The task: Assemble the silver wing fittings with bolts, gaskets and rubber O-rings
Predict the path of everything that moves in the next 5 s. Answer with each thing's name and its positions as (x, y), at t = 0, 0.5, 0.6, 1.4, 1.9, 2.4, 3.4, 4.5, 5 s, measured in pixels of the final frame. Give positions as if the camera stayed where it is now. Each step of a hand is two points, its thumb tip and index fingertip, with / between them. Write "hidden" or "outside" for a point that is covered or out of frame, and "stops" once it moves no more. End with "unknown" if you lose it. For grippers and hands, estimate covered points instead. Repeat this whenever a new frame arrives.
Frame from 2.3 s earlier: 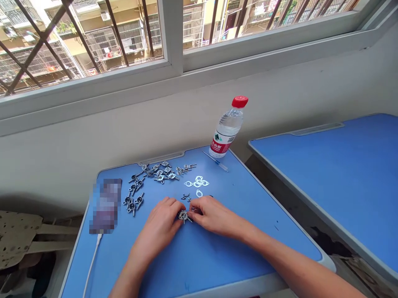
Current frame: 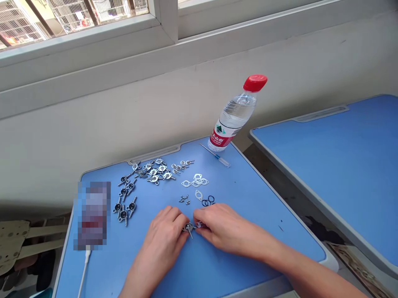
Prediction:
small screwdriver: (198, 224) (199, 225) (199, 225) (211, 198) (198, 198) (196, 203) (199, 220) (193, 220) (192, 219)
small dark bolt: hidden hidden hidden (188, 202) (188, 202) (187, 204) (189, 226) hidden hidden
right hand: (202, 225)/(205, 233) (203, 225)/(207, 233) (203, 226)/(208, 234) (205, 201)/(203, 207) (194, 198)/(189, 202) (197, 203)/(189, 206) (195, 225)/(193, 234) (195, 224)/(184, 220) (197, 223)/(189, 224)

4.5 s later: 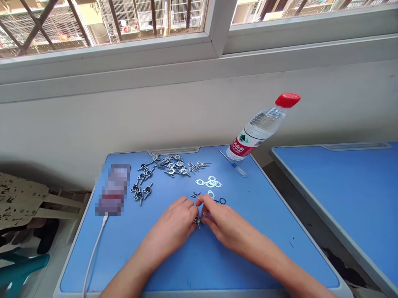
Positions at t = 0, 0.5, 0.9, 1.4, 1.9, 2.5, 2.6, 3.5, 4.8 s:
small screwdriver: (204, 213) (203, 212) (204, 208) (217, 193) (215, 204) (213, 205) (213, 205) (211, 209) (209, 210)
right hand: (205, 217)/(195, 211) (207, 216)/(200, 215) (205, 214)/(193, 204) (210, 191)/(213, 208) (208, 198)/(212, 211) (206, 200)/(213, 214) (206, 201)/(213, 214) (211, 207)/(199, 209) (212, 210)/(197, 210)

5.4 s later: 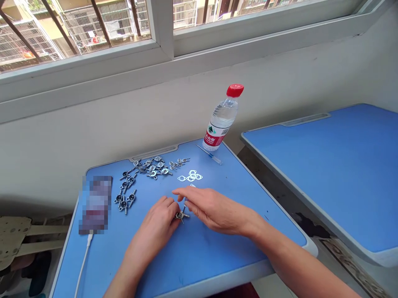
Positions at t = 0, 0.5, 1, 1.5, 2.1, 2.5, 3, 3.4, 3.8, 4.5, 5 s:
small screwdriver: (185, 205) (183, 206) (185, 205) (185, 205) (187, 206) (188, 204) (183, 194) (189, 184) (189, 185) (192, 185) (194, 180)
left hand: (176, 217)/(179, 221) (176, 216)/(185, 215) (176, 215)/(179, 220) (177, 215)/(184, 216) (177, 215)/(179, 221) (175, 215)/(177, 222) (174, 230)/(174, 227) (175, 218)/(186, 201) (176, 215)/(184, 214) (177, 217)/(181, 217) (176, 217)/(182, 219)
right hand: (187, 202)/(172, 199) (183, 204)/(170, 200) (182, 204)/(182, 207) (184, 205)/(173, 207) (180, 208)/(182, 212) (180, 209)/(187, 213) (182, 190)/(180, 193) (188, 180)/(186, 183) (189, 181)/(188, 184) (191, 180)/(187, 183) (194, 180)/(186, 182)

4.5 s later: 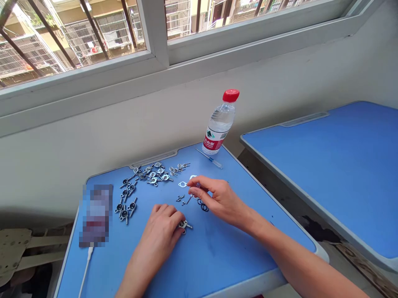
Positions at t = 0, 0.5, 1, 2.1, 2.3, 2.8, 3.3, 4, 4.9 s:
small screwdriver: (193, 193) (195, 187) hidden (191, 203) (194, 207) (192, 230) (192, 230) (195, 218) (192, 220)
small dark bolt: (183, 204) (183, 204) (183, 203) (184, 203) (184, 205) (181, 221) (180, 220) (181, 219) hidden
left hand: (179, 226)/(183, 226) (178, 226)/(184, 228) (177, 225)/(182, 226) (176, 224)/(182, 228) (177, 227)/(181, 227) (175, 225)/(178, 231) (175, 227)/(177, 231) (174, 226)/(179, 228) (175, 226)/(182, 209)
right hand: (191, 188)/(188, 190) (195, 188)/(187, 190) (188, 202)/(186, 204) (189, 200)/(187, 205) (190, 204)/(187, 209) (193, 216)/(192, 229) (195, 216)/(192, 231) (187, 217)/(185, 225) (195, 215)/(183, 221)

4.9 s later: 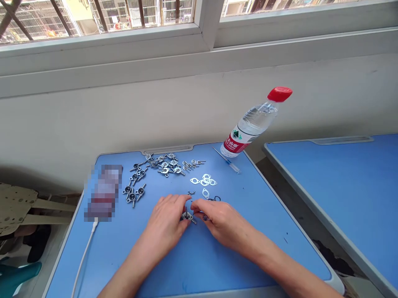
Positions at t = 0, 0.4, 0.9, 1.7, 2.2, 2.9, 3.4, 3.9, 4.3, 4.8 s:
small screwdriver: (203, 216) (201, 224) (199, 226) (205, 218) (202, 221) (201, 227) (204, 219) (227, 184) (221, 195) (214, 213)
left hand: (183, 218)/(192, 203) (181, 218)/(193, 202) (180, 217)/(191, 206) (181, 217)/(188, 216) (184, 219)/(187, 221) (184, 220)/(185, 221) (184, 219)/(186, 221) (189, 217)/(193, 217) (189, 220)/(196, 215) (190, 221)/(194, 220)
right hand: (207, 212)/(193, 215) (209, 217)/(193, 220) (206, 217)/(197, 226) (204, 210)/(198, 219) (199, 213)/(197, 221) (203, 215)/(198, 223) (201, 215)/(193, 217) (218, 175)/(213, 173) (211, 181)/(210, 190) (213, 196)/(207, 202)

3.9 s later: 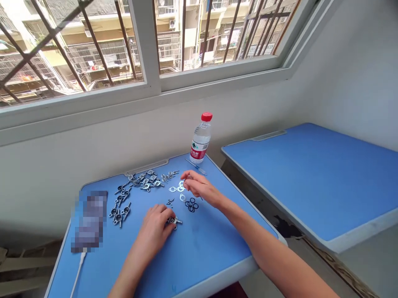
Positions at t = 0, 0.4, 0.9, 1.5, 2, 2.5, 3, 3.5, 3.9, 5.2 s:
small screwdriver: (192, 186) (187, 196) (182, 210) (179, 213) (178, 211) (177, 216) (177, 214) (179, 212) (179, 213) (181, 215)
right hand: (184, 181)/(181, 180) (177, 186)/(180, 194) (176, 196)/(178, 204) (173, 207)/(178, 215) (174, 207)/(178, 215) (175, 215)/(161, 210) (176, 207)/(166, 206) (176, 206)/(167, 206) (176, 210)/(165, 207) (175, 213)/(171, 216)

